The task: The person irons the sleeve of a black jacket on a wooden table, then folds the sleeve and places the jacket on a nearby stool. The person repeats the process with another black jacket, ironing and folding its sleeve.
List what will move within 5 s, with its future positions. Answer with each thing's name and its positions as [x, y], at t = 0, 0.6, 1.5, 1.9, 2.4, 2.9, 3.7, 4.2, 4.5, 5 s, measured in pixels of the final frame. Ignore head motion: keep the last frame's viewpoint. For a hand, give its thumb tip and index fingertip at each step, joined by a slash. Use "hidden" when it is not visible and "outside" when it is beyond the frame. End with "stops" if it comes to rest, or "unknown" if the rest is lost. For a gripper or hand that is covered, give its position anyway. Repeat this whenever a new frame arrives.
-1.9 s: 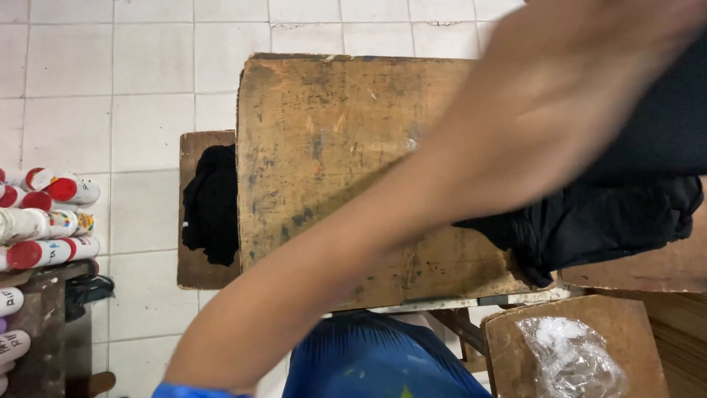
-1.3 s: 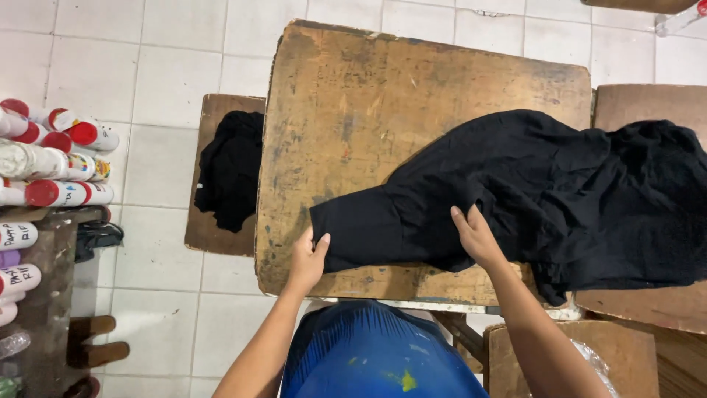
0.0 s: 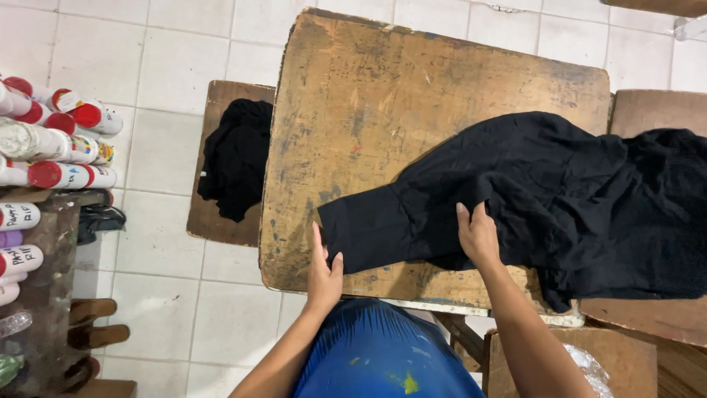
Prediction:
black long-sleeved jacket: [544, 208] [546, 202] [529, 196] [526, 196] [518, 201] [514, 206] [546, 200] [543, 196] stops
left hand: [338, 254]/[314, 222] [317, 214]/[321, 200] [337, 251]/[326, 250] [329, 254]/[324, 250] [349, 270]/[358, 256] [335, 241]/[331, 241] [334, 245]/[339, 237] [337, 248]/[341, 246] stops
right hand: [457, 206]/[470, 196] [426, 167]/[425, 158] [385, 198]/[389, 188] [366, 227]/[353, 210] [347, 242]/[356, 237] [354, 245]/[350, 239] [471, 203]/[471, 202] [402, 194]/[405, 186] [397, 182]/[392, 189] [390, 204]/[391, 200]

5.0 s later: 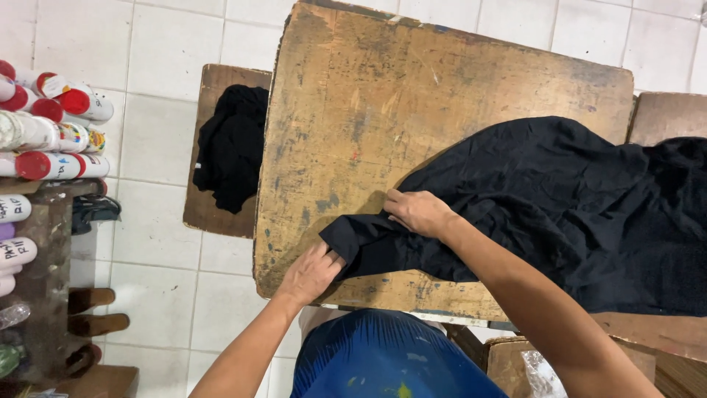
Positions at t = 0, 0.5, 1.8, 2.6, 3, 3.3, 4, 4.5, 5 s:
left hand: [338, 263]/[340, 263] [334, 265]/[335, 267] [313, 234]/[318, 228] [324, 252]/[308, 225] [356, 263]/[366, 241] [360, 268]/[353, 229] [306, 262]/[289, 235] [333, 271]/[311, 218] [327, 276]/[318, 284]
right hand: [390, 216]/[391, 211] [394, 210]/[400, 203] [387, 206]/[391, 200] [383, 276]/[385, 258] [377, 264]/[383, 226] [373, 264]/[392, 220] [361, 271]/[367, 230] [341, 272]/[348, 230] [330, 269]/[332, 224]

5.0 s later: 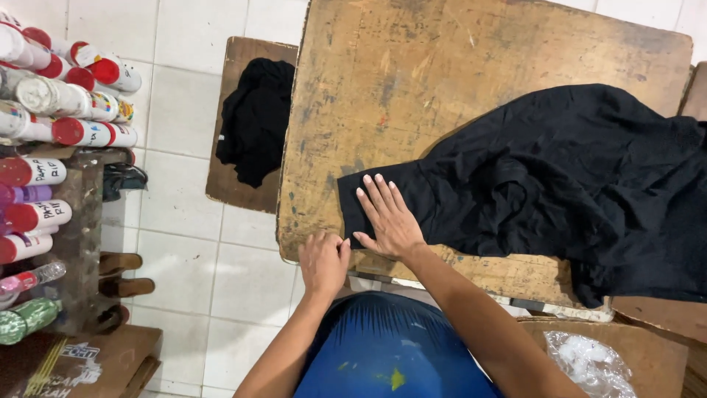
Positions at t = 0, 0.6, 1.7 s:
left hand: [350, 242]/[341, 250] [356, 235]/[343, 192] [370, 229]/[364, 185]
right hand: [353, 234]/[358, 189] [378, 245]/[389, 197] [366, 241]/[377, 191]

